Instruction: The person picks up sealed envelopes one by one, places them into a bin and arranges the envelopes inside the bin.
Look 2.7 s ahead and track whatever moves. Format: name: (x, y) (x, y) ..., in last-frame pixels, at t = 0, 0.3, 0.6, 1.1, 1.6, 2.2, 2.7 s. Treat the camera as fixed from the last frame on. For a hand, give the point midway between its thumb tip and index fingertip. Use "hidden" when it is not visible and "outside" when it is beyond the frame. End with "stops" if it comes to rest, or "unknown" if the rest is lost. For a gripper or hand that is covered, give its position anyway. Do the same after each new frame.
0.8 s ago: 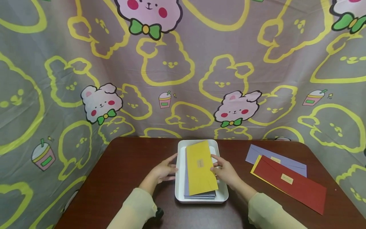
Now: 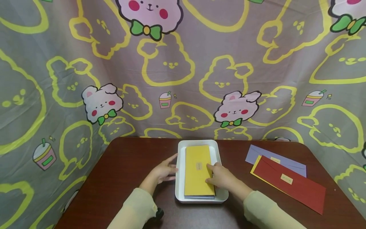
right hand: (206, 174) (206, 175) (207, 175) (206, 172) (208, 160) (222, 158) (242, 161)

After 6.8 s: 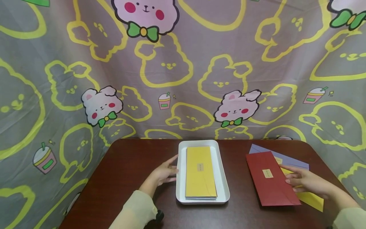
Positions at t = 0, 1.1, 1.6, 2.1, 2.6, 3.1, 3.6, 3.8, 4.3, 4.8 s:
red envelope: (271, 178) (253, 162) (242, 154) (224, 157) (213, 165) (204, 168) (201, 169) stops
right hand: (281, 173) (268, 159) (256, 151) (237, 153) (225, 160) (215, 163) (211, 164) (210, 166) (207, 172) (207, 174)

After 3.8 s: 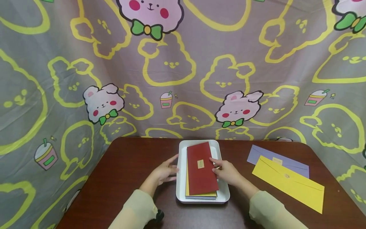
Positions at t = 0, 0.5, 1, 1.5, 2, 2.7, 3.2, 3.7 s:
right hand: (210, 166) (207, 171) (208, 174) (207, 174) (209, 168) (226, 164) (249, 162) (267, 162)

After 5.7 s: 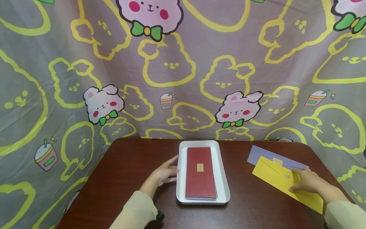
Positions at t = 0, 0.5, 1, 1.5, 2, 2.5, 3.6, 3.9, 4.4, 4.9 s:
yellow envelope with round seal: hidden hidden hidden (294, 183) (296, 185) (292, 189) (273, 166) (260, 163) (243, 163) (228, 164)

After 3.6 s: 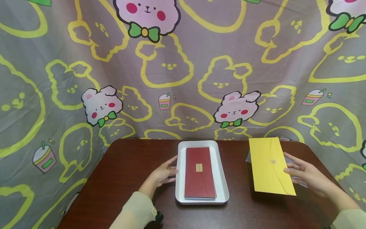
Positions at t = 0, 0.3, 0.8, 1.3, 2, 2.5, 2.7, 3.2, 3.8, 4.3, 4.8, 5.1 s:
yellow envelope with round seal: (271, 165) (258, 163) (242, 163) (226, 165) (211, 168) (202, 169) (201, 169) (199, 169) stops
right hand: (284, 160) (272, 158) (253, 158) (237, 158) (221, 160) (210, 162) (209, 162) (207, 166) (204, 173) stops

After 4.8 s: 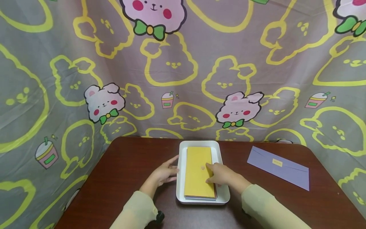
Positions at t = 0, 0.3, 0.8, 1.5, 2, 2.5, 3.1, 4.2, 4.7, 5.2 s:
purple envelope: (278, 167) (278, 167) (278, 167) (278, 167) (278, 167) (278, 167) (279, 166) hidden hidden (281, 175)
right hand: (206, 174) (207, 174) (209, 166) (226, 162) (255, 152) (273, 154) (286, 166) unknown

